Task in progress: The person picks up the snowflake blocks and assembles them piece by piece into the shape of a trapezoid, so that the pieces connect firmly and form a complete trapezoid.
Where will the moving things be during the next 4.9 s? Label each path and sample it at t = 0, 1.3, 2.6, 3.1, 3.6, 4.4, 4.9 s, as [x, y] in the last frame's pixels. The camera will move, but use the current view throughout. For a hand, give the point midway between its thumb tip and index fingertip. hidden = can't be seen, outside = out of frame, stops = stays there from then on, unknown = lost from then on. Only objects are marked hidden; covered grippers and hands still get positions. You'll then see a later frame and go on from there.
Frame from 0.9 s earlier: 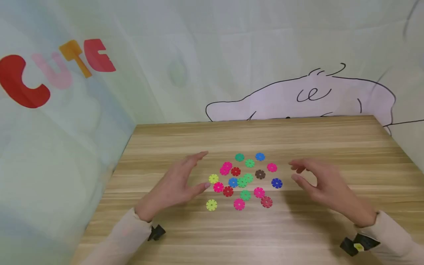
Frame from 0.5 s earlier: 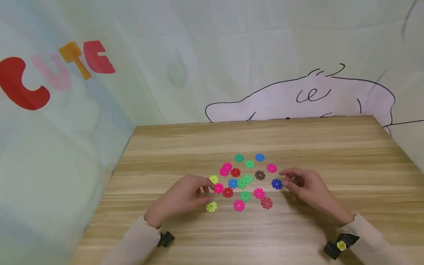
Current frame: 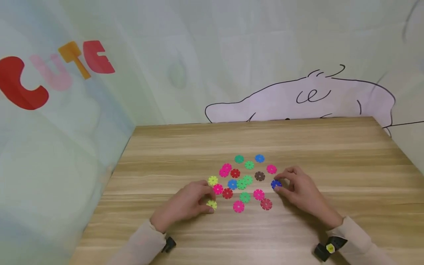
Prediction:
yellow snowflake block: [211, 205] [242, 190] [237, 185] [237, 184] [238, 186] [241, 190] [233, 194]
dark blue snowflake block: [276, 184] [257, 188] [244, 180] [243, 179] [245, 181] [249, 188] [244, 191]
pink snowflake block: [272, 169] [272, 169] [272, 169] [270, 170] [263, 175] [255, 184] [249, 188]
left hand: [207, 206] [234, 187] [229, 180] [228, 180] [229, 181] [234, 186] [237, 188]
right hand: [266, 183] [249, 186] [257, 169] [262, 168] [255, 171] [246, 181] [242, 183]

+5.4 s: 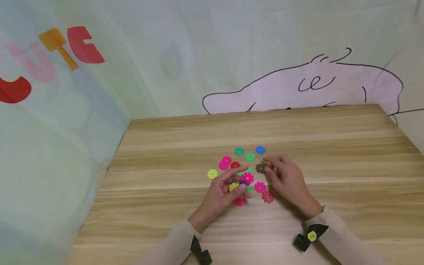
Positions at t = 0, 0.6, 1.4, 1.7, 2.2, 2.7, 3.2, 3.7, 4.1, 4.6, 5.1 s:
yellow snowflake block: [233, 188] [232, 188] [236, 195] [235, 195] [227, 183] [226, 146] [226, 154] [221, 136] [217, 130] [216, 137] [217, 161]
dark blue snowflake block: [242, 183] [240, 183] [245, 189] [247, 191] hidden hidden hidden hidden hidden hidden hidden
pink snowflake block: [247, 178] [245, 178] [250, 184] [251, 188] [236, 165] [234, 131] [237, 139] [239, 128] [234, 123] [232, 128] [230, 148]
brown snowflake block: [260, 168] [261, 171] [257, 177] [258, 182] [241, 157] [237, 124] [243, 129] [250, 121] [245, 119] [242, 124] [236, 136]
light blue snowflake block: [260, 150] [260, 150] [260, 150] [260, 150] [260, 150] [258, 151] [260, 122] [261, 114] [254, 112] [250, 118] [242, 127]
left hand: [238, 176] [238, 177] [242, 183] [244, 185] [229, 164] [226, 129] [231, 134] [239, 125] [240, 115] [236, 120] [233, 130]
right hand: [256, 164] [252, 169] [249, 178] [248, 181] [255, 150] [249, 149] [253, 120] [254, 113] [247, 111] [247, 114] [239, 155]

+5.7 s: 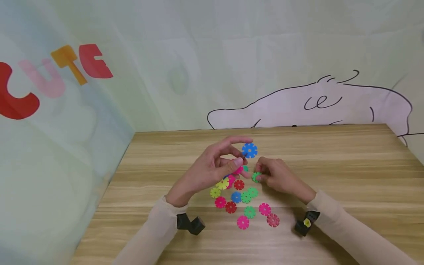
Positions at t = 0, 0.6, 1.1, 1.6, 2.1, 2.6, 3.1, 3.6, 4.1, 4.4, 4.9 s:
yellow snowflake block: [222, 183] [222, 184] [222, 186] [220, 187] [218, 188] [218, 187] [218, 188] [219, 192] [221, 196] [222, 203] [225, 216]
dark blue snowflake block: hidden [226, 177] [226, 178] [225, 179] [223, 180] [223, 182] [224, 183] [225, 185] [228, 187] [228, 194] [231, 205]
pink snowflake block: [237, 170] [236, 171] [235, 173] [234, 174] [233, 175] [234, 175] [234, 176] [236, 179] [237, 181] [234, 185] [236, 195]
brown snowflake block: [243, 158] [243, 159] [242, 160] [241, 161] [242, 163] [243, 164] [243, 165] [242, 169] [241, 174] [241, 177] [240, 186]
light blue snowflake block: [249, 150] [248, 151] [247, 151] [246, 153] [247, 155] [248, 157] [248, 159] [249, 161] [250, 164] [249, 170] [248, 179]
light green snowflake block: [256, 177] [256, 172] [254, 171] [257, 166] [260, 163] [262, 160] [262, 160] [261, 161] [259, 161] [257, 166] [258, 173]
left hand: [239, 151] [238, 153] [236, 153] [236, 154] [236, 156] [237, 158] [238, 160] [241, 163] [240, 164] [242, 160] [248, 165]
right hand: [248, 175] [247, 172] [246, 172] [248, 167] [251, 162] [253, 160] [253, 160] [251, 163] [250, 162] [250, 165] [250, 172]

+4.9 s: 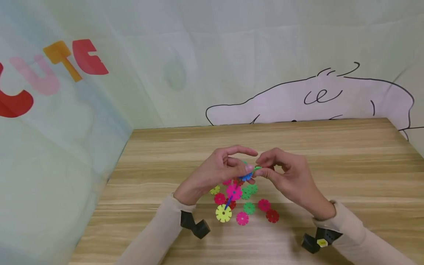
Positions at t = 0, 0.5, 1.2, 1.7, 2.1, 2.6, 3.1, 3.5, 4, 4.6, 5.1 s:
yellow snowflake block: [223, 213] [216, 209] [211, 209] [211, 208] [211, 209] [212, 208] [212, 209] [211, 208] [211, 208] [217, 211] [219, 213]
dark blue snowflake block: [229, 202] [221, 199] [216, 198] [216, 198] [217, 198] [217, 197] [218, 198] [217, 198] [217, 198] [221, 201] [223, 204]
pink snowflake block: [234, 192] [227, 189] [222, 189] [221, 189] [222, 189] [222, 190] [223, 190] [222, 190] [222, 190] [225, 192] [226, 195]
brown snowflake block: [239, 183] [234, 182] [227, 181] [227, 180] [228, 181] [228, 181] [228, 182] [228, 181] [227, 181] [229, 183] [230, 186]
light blue snowflake block: [246, 176] [240, 174] [234, 174] [233, 174] [234, 174] [234, 174] [234, 174] [234, 174] [233, 173] [235, 173] [234, 177]
light green snowflake block: [256, 169] [250, 168] [245, 167] [244, 166] [244, 167] [244, 167] [245, 167] [244, 167] [244, 167] [246, 168] [245, 173]
light green snowflake block: [245, 193] [245, 193] [245, 193] [245, 193] [249, 192] [255, 182] [260, 169] [261, 164] [258, 163] [255, 165] [252, 168]
left hand: [246, 161] [240, 160] [234, 159] [233, 159] [234, 159] [234, 160] [235, 160] [234, 161] [234, 160] [235, 162] [236, 163]
right hand: [249, 168] [257, 168] [247, 183] [236, 191] [240, 192] [248, 182] [253, 168] [253, 164] [250, 163] [247, 165] [244, 167]

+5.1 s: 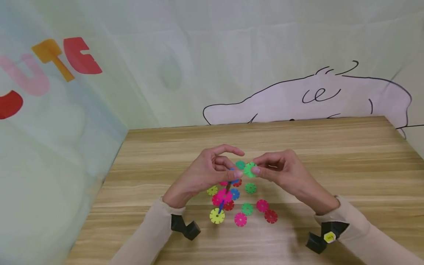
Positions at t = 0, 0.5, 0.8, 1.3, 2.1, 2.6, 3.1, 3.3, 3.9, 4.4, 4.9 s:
yellow snowflake block: [217, 216] [219, 216] [218, 221] [213, 219] [212, 218] [210, 218] [211, 218] [211, 218] [211, 219] [211, 221] [212, 223]
dark blue snowflake block: [221, 206] [222, 208] [222, 212] [216, 210] [215, 209] [213, 209] [214, 209] [214, 209] [214, 210] [214, 212] [216, 213]
pink snowflake block: [225, 197] [224, 199] [224, 202] [218, 199] [217, 199] [215, 198] [216, 198] [216, 199] [217, 199] stops
brown snowflake block: [228, 188] [227, 191] [227, 193] [221, 191] [220, 189] [218, 189] [219, 189] [218, 189] [219, 190] [220, 191] [222, 193]
light blue snowflake block: [233, 179] [230, 182] [231, 184] [225, 181] [223, 180] [221, 180] [222, 180] [222, 180] [223, 181] [223, 183] [225, 184]
light green snowflake block: [243, 174] [240, 178] [240, 178] [233, 174] [232, 174] [230, 173] [230, 173] [231, 173] [231, 175] [232, 177] [234, 178]
light green snowflake block: [250, 170] [249, 172] [249, 173] [243, 170] [242, 169] [240, 169] [241, 169] [241, 169] [242, 170] [243, 173] [244, 174]
pink snowflake block: [262, 205] [262, 205] [262, 205] [262, 205] [262, 205] [262, 205] [264, 203] [265, 200] [265, 190] [267, 183] [264, 179]
right hand: [243, 167] [244, 168] [247, 170] [257, 176] [255, 199] [252, 204] [253, 201] [253, 199] [255, 189] [257, 182] [258, 177]

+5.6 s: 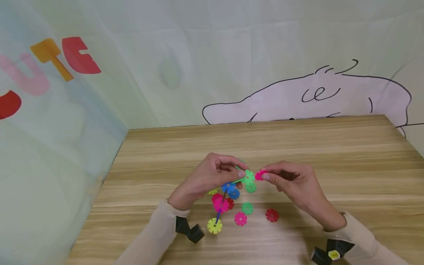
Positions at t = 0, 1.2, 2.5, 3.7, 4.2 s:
yellow snowflake block: [215, 226] [216, 234] [219, 251] stops
dark blue snowflake block: [218, 216] [220, 223] [222, 238] stops
pink snowflake block: [221, 205] [224, 212] [225, 225] stops
brown snowflake block: [225, 196] [228, 203] [227, 213] [225, 214] [224, 215]
light blue snowflake block: [229, 188] [232, 193] [230, 202] [227, 203] [226, 204]
light green snowflake block: [239, 181] [242, 187] [238, 194] [236, 196] [235, 197]
light green snowflake block: [248, 177] [252, 185] [249, 193] [247, 194] [246, 195]
pink snowflake block: [261, 175] [259, 181] [261, 186] stops
left hand: [238, 172] [243, 178] [249, 179] [247, 180] [246, 181]
right hand: [255, 175] [252, 181] [254, 185] [261, 209] [261, 214]

